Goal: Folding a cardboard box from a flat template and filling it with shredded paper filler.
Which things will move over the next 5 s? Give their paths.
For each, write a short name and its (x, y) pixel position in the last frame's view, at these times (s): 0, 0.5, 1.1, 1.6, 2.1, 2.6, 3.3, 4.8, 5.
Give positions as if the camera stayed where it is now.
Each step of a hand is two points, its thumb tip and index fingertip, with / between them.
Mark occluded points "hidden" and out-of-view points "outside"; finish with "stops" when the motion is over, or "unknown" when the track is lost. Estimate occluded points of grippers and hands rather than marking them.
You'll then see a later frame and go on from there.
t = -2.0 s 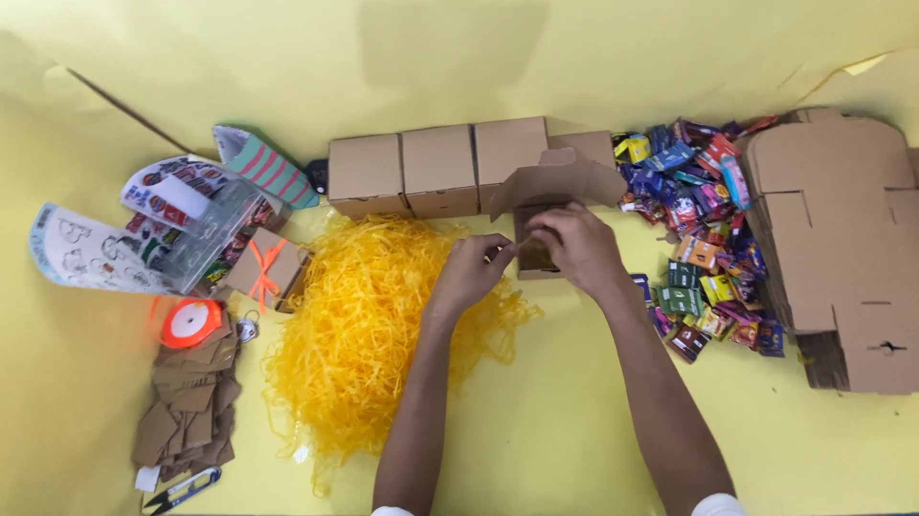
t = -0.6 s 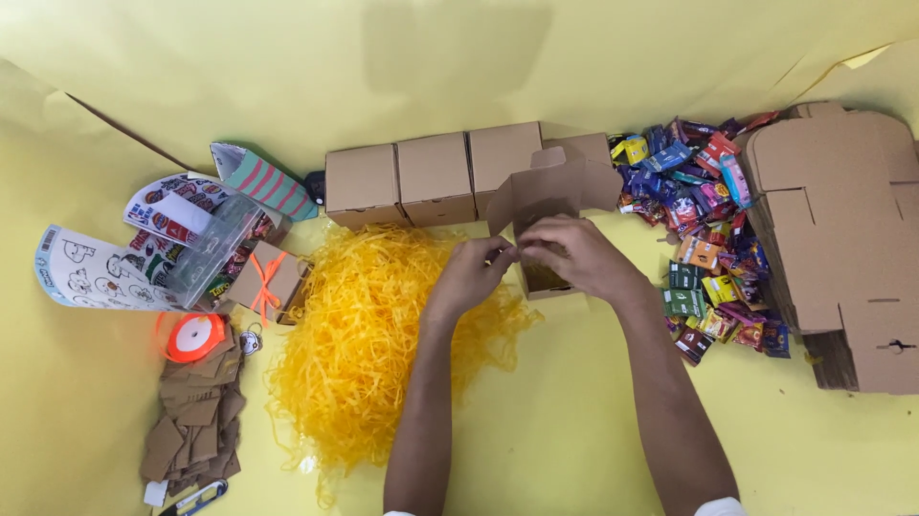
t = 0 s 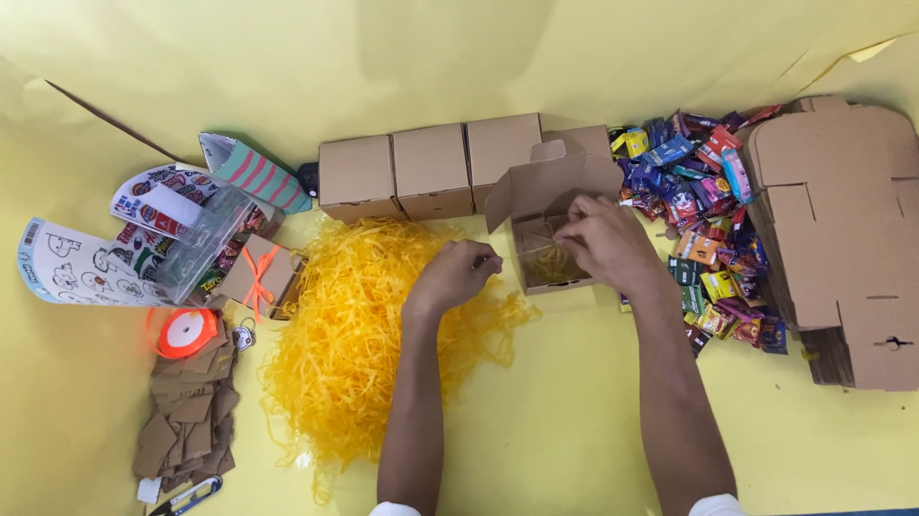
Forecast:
small bunch of yellow paper shreds: (549, 252) (517, 253) (542, 251) (537, 242) (512, 249) (524, 246) (517, 247) (520, 240) (523, 240)
left hand: (496, 263)/(499, 270) (507, 259)/(512, 264) (521, 267)/(512, 266) (511, 255)/(503, 258) (517, 258)/(509, 261) (506, 256)/(506, 265) (498, 261)/(502, 265) (493, 251)/(498, 245) (490, 250)/(492, 243)
right hand: (562, 242)/(563, 243) (530, 251)/(512, 244) (557, 237)/(541, 238) (553, 224)/(539, 220) (519, 254)/(505, 246) (533, 240)/(524, 234) (527, 238)/(512, 233) (525, 227)/(510, 227) (528, 225)/(511, 223)

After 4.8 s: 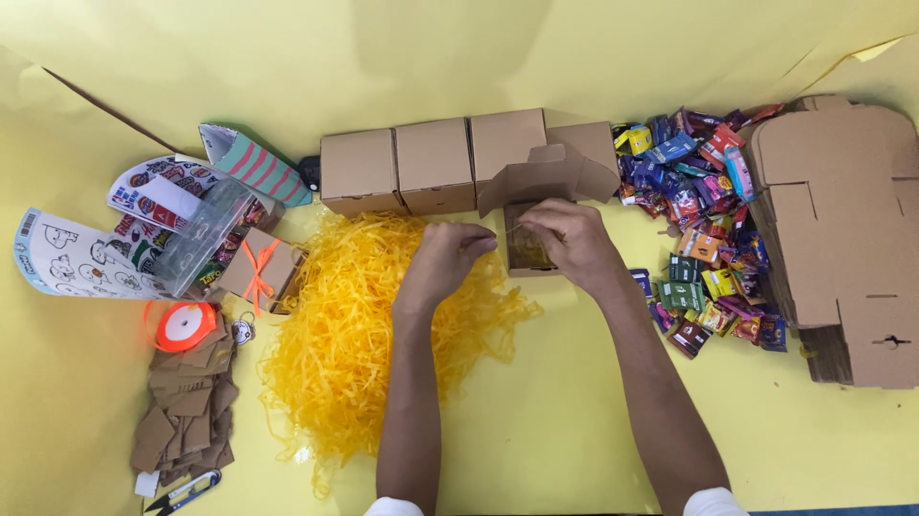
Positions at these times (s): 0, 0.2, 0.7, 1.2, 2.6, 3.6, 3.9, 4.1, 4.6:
left hand: (496, 245)/(501, 239) (493, 244)/(494, 237) (499, 236)/(499, 237) (464, 231)/(464, 234) (432, 274)/(441, 252) (500, 226)/(506, 223) (483, 227)/(486, 227) (478, 239)/(480, 241) (487, 242)/(492, 238)
right hand: (528, 221)/(513, 220) (531, 219)/(514, 217) (512, 233)/(499, 236) (531, 219)/(520, 223) (531, 217)/(520, 222) (524, 223)/(516, 233) (529, 218)/(521, 228) (539, 207)/(533, 213) (541, 229)/(530, 225)

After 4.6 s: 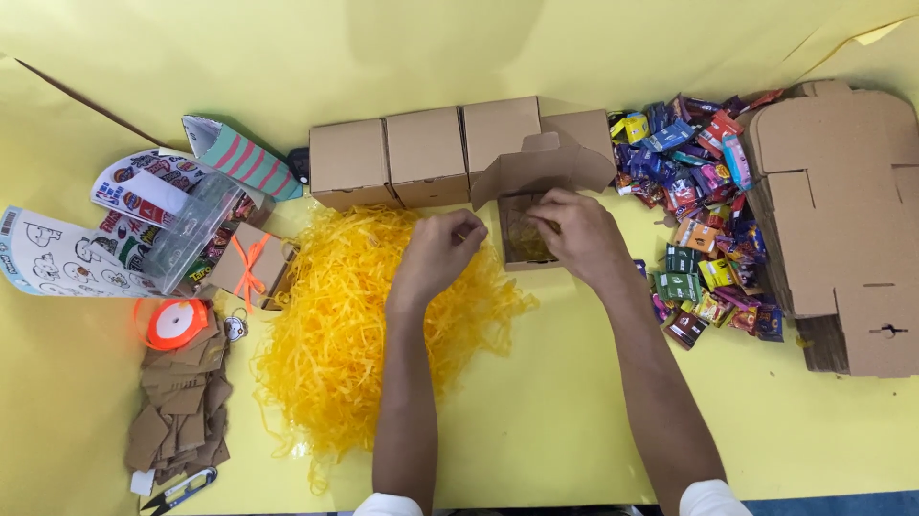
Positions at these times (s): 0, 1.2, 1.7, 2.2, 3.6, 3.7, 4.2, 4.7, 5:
small bunch of yellow paper shreds: (528, 225) (515, 214) (518, 226) (518, 224) (518, 234) (523, 233) (509, 234) (525, 236) (503, 233)
left hand: (483, 235)/(488, 231) (470, 259)/(470, 261) (460, 267)/(451, 248) (527, 231)/(526, 225) (503, 240)/(506, 245) (500, 241)/(504, 246) (506, 242)/(512, 245) (496, 248)/(499, 252) (503, 243)/(505, 245)
right hand: (538, 221)/(527, 217) (555, 191)/(547, 195) (521, 223)/(512, 224) (519, 227)/(510, 227) (537, 227)/(524, 224) (546, 223)/(534, 220) (522, 238)/(505, 231) (542, 217)/(522, 212) (514, 241)/(495, 227)

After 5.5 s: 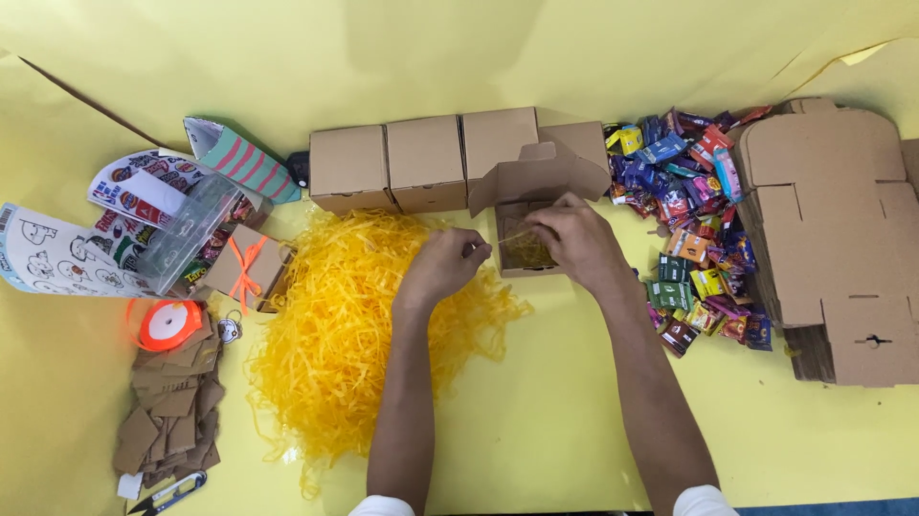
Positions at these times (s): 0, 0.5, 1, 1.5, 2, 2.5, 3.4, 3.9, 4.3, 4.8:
small bunch of yellow paper shreds: (520, 236) (501, 239) (520, 238) (502, 241) (518, 241) (512, 241) (515, 241) (505, 240) (518, 236) (501, 239)
left hand: (487, 254)/(487, 258) (499, 246)/(503, 248) (487, 256)/(490, 258) (498, 251)/(502, 254) (491, 254)/(494, 258) (496, 254)/(499, 257) (492, 252)/(496, 255) (502, 249)/(508, 250) (487, 252)/(490, 255) (495, 250)/(500, 250)
right hand: (540, 230)/(525, 222) (509, 244)/(492, 234) (538, 223)/(519, 217) (513, 247)/(498, 240) (528, 228)/(510, 223) (530, 238)/(517, 232) (535, 233)/(522, 229) (516, 243)/(500, 234) (543, 228)/(532, 226) (505, 247)/(494, 243)

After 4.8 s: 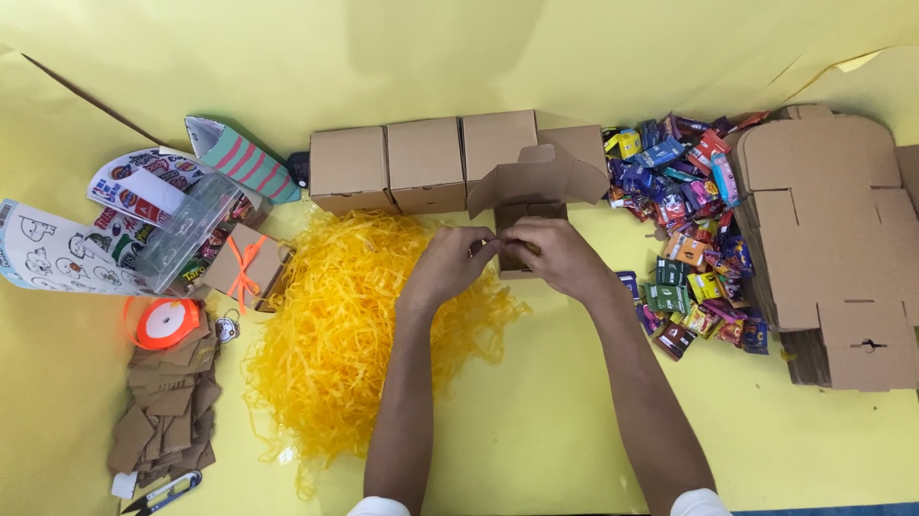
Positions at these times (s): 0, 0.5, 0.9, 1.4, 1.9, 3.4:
right hand: (505, 247)/(494, 243) (519, 238)/(517, 242) (537, 229)/(527, 227) (511, 244)/(497, 236) (523, 232)/(518, 230) (490, 247)/(485, 237)

